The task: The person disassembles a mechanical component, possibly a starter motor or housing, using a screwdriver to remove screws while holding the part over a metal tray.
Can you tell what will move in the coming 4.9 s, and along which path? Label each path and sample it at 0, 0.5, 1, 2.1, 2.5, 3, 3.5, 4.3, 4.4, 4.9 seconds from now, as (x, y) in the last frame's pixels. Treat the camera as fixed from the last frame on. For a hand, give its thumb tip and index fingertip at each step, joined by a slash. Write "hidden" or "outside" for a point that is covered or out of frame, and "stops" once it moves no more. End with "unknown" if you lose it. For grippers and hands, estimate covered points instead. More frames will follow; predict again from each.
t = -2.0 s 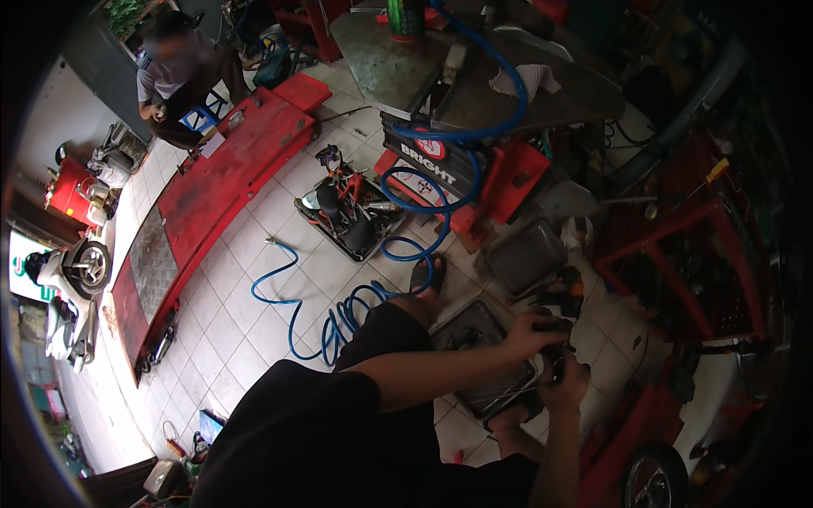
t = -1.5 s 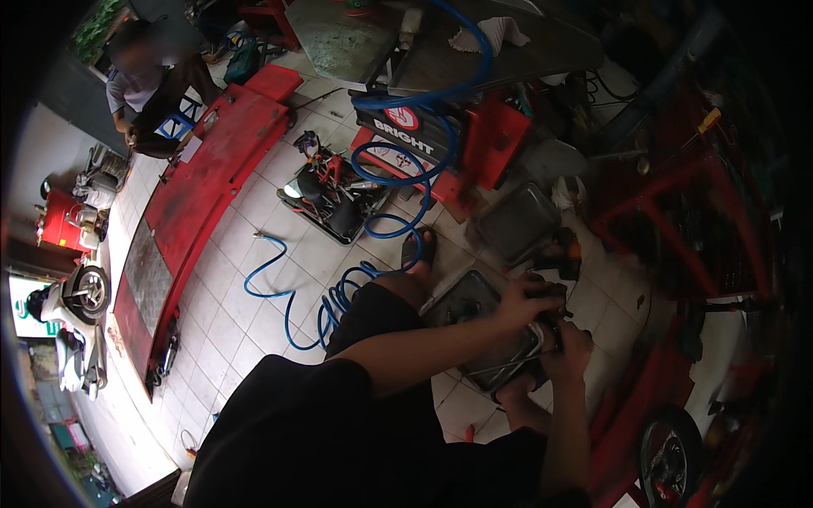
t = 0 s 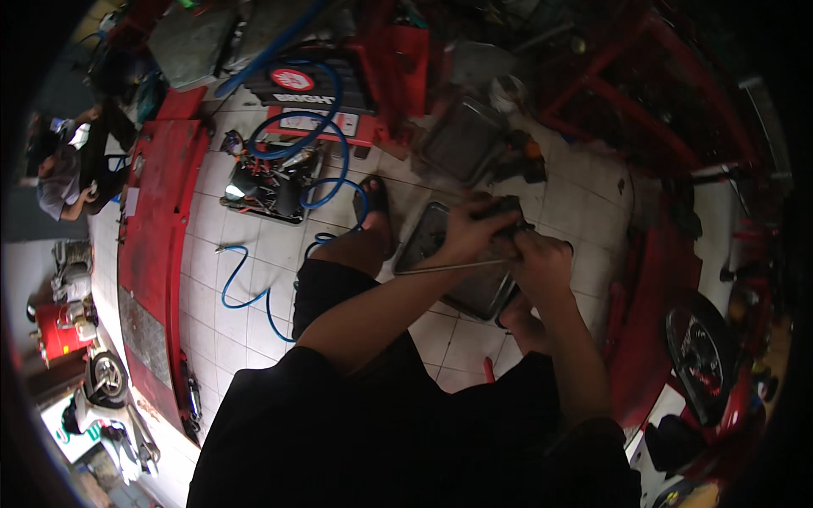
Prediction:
grey metal housing with shaft: (504, 218) (499, 216) (500, 215) (499, 217) (501, 218) (499, 220) (464, 227) (459, 197) (460, 199) (464, 202)
blue-handled screwdriver: (508, 260) (618, 229) (613, 242) (627, 212) (626, 231) (627, 242) (609, 220) (574, 173) stops
left hand: (512, 216)/(508, 204) (495, 200)/(498, 197) (503, 198)/(502, 195) (502, 201)/(502, 198) (500, 208)/(501, 205) (498, 207)/(498, 203) (468, 200)/(475, 199) (459, 181)/(464, 182) (460, 183)/(466, 183) (464, 185)/(468, 183)
right hand: (505, 243)/(520, 243) (612, 211)/(634, 189) (628, 233)/(617, 184) (613, 214)/(605, 197) (598, 235)/(596, 223) (598, 240)/(597, 229) (574, 239)/(576, 229) (549, 201)/(558, 196) (543, 200)/(555, 196) (549, 208)/(551, 197)

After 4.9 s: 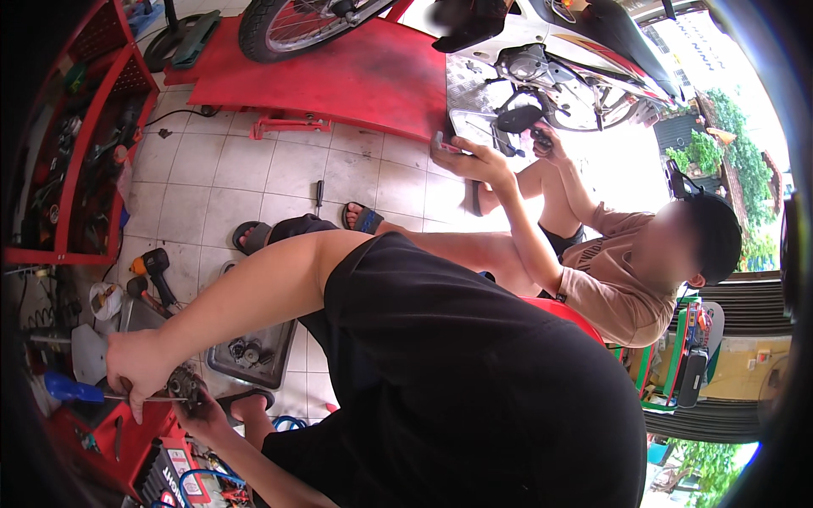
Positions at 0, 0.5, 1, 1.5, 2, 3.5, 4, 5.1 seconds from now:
grey metal housing with shaft: (185, 386) (189, 390) (191, 391) (195, 395) (200, 396) (195, 394) (210, 359) (194, 369)
blue-handled screwdriver: (107, 396) (114, 410) (113, 408) (114, 411) (118, 416) (108, 391) (119, 329) (120, 379)
left hand: (172, 397)/(171, 383) (171, 398)/(170, 384) (170, 398)/(171, 383) (174, 398)/(174, 382) (176, 395)/(178, 379) (176, 399)/(176, 380) (192, 371)/(191, 354) (182, 376)/(184, 364)
right hand: (141, 410)/(135, 397) (147, 421)/(139, 405) (150, 422)/(139, 402) (161, 426)/(145, 401) (159, 424)/(153, 405) (146, 427)/(123, 421) (132, 385)/(148, 388) (163, 425)/(106, 397)

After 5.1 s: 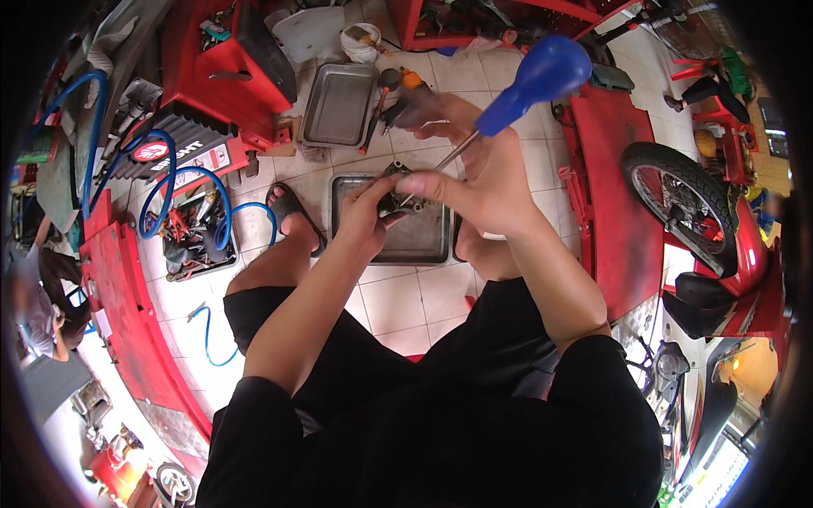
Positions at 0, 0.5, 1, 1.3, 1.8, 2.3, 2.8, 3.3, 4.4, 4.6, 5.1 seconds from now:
grey metal housing with shaft: (399, 189) (406, 189) (399, 192) (394, 191) (403, 190) (406, 191) (405, 191) (401, 193) (407, 203) (403, 199) (339, 170)
blue-handled screwdriver: (480, 132) (504, 125) (482, 132) (484, 125) (501, 139) (500, 135) (494, 173) (471, 164) (486, 148) (497, 144) (427, 153)
left hand: (389, 176)/(396, 175) (395, 178)/(401, 176) (389, 179)/(395, 179) (385, 178)/(390, 177) (394, 177)/(399, 174) (398, 180)/(404, 176) (394, 178)/(398, 177) (389, 180)/(395, 180) (394, 186)/(401, 187) (394, 181)/(398, 184) (321, 157)/(328, 156)
right hand: (406, 186)/(422, 88) (608, 113)/(519, 39) (531, 124)/(495, 86) (520, 108)/(500, 81) (637, 113)/(513, 51) (638, 111)/(568, 45) (652, 153)/(573, 100) (538, 167)/(561, 94) (526, 143)/(564, 72) (543, 133)/(573, 69) (424, 167)/(435, 157)

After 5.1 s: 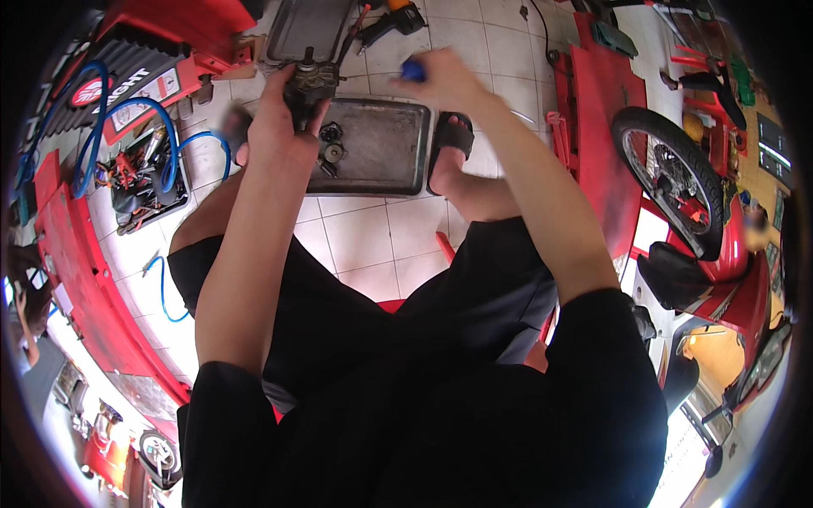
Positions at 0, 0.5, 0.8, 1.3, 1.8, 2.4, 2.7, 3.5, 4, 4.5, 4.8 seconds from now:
grey metal housing with shaft: (311, 84) (310, 75) (310, 87) (326, 91) (359, 73) (369, 79) (366, 80) (374, 86) (375, 84) (378, 88) (382, 92)
blue-handled screwdriver: (417, 72) (452, 152) (451, 166) (437, 157) (467, 77) (456, 96) (447, 98) (453, 104) (455, 107) stops
left hand: (290, 67)/(298, 68) (280, 58)/(290, 58) (280, 69)/(289, 69) (301, 71)/(307, 73) (333, 56)/(343, 54) (350, 67)/(356, 51) (356, 72)/(355, 53) (364, 76)/(363, 57) (363, 75)/(364, 57) (368, 80)/(369, 61) (374, 82)/(373, 63)
right hand: (412, 88)/(425, 79) (418, 146)/(418, 142) (413, 150)/(413, 148) (408, 148)/(407, 146) (433, 47)/(441, 45) (419, 84)/(426, 66) (413, 85)/(423, 68) (422, 92)/(429, 76) (422, 92)/(424, 78) (428, 107)/(426, 82) (436, 115)/(427, 89)

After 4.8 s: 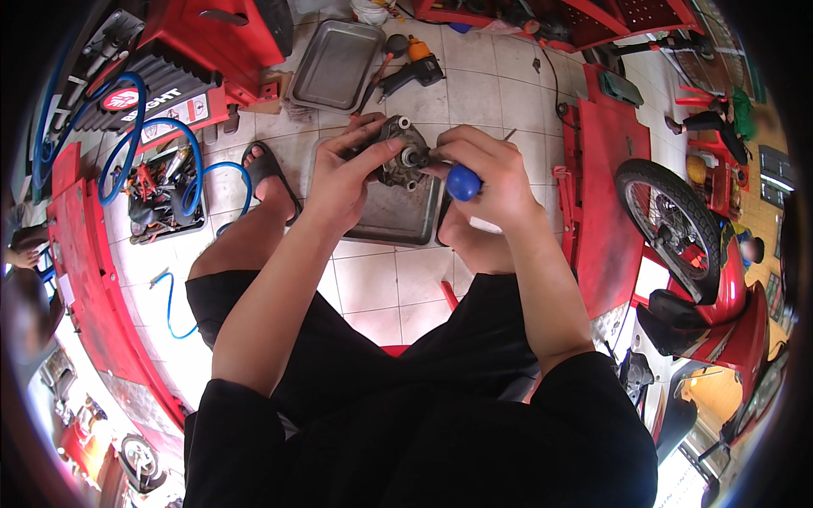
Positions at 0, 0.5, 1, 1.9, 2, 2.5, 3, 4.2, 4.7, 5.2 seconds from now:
grey metal housing with shaft: (403, 154) (400, 151) (400, 150) (401, 153) (401, 153) (404, 155) (402, 150) (314, 124) (339, 127) (388, 156)
blue-handled screwdriver: (469, 177) (468, 173) (472, 174) (468, 174) (468, 174) (467, 176) (478, 167) hidden (401, 140) (506, 160)
left hand: (396, 145)/(396, 124) (393, 141)/(393, 122) (391, 141)/(391, 122) (394, 142)/(394, 124) (394, 143)/(395, 125) (396, 144)/(398, 127) (383, 137)/(389, 121) (284, 112)/(297, 107) (312, 113)/(325, 108) (368, 134)/(382, 121)
right hand: (450, 179)/(444, 156) (448, 176)/(442, 150) (444, 161)/(444, 150) (440, 165)/(448, 154) (440, 166)/(449, 154) (439, 170)/(456, 162) (436, 165)/(456, 145) (393, 175)/(398, 172) (397, 150)/(403, 139) (452, 146)/(458, 134)

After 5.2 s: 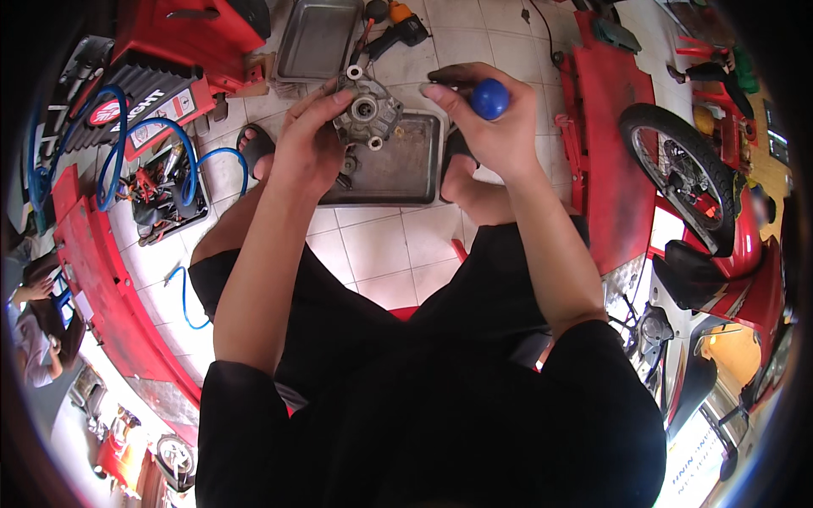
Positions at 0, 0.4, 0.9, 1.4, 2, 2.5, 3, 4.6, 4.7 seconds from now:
blue-handled screwdriver: (489, 100) (456, 123) (454, 125) (453, 126) (454, 131) (461, 128) (458, 130) (464, 107) (473, 109)
left hand: (342, 93)/(357, 79) (354, 97)/(359, 77) (357, 104)/(355, 78) (363, 107)/(361, 79) (366, 109)/(366, 84) (370, 110)/(372, 87) (367, 110)/(372, 89) (354, 99)/(369, 98) (354, 99)/(369, 98)
right hand: (429, 92)/(436, 80) (422, 112)/(426, 99) (415, 115)/(419, 103) (428, 119)/(426, 105) (420, 125)/(424, 111) (423, 125)/(430, 112) (421, 130)/(437, 116) (410, 128)/(412, 71) (412, 128)/(411, 70)

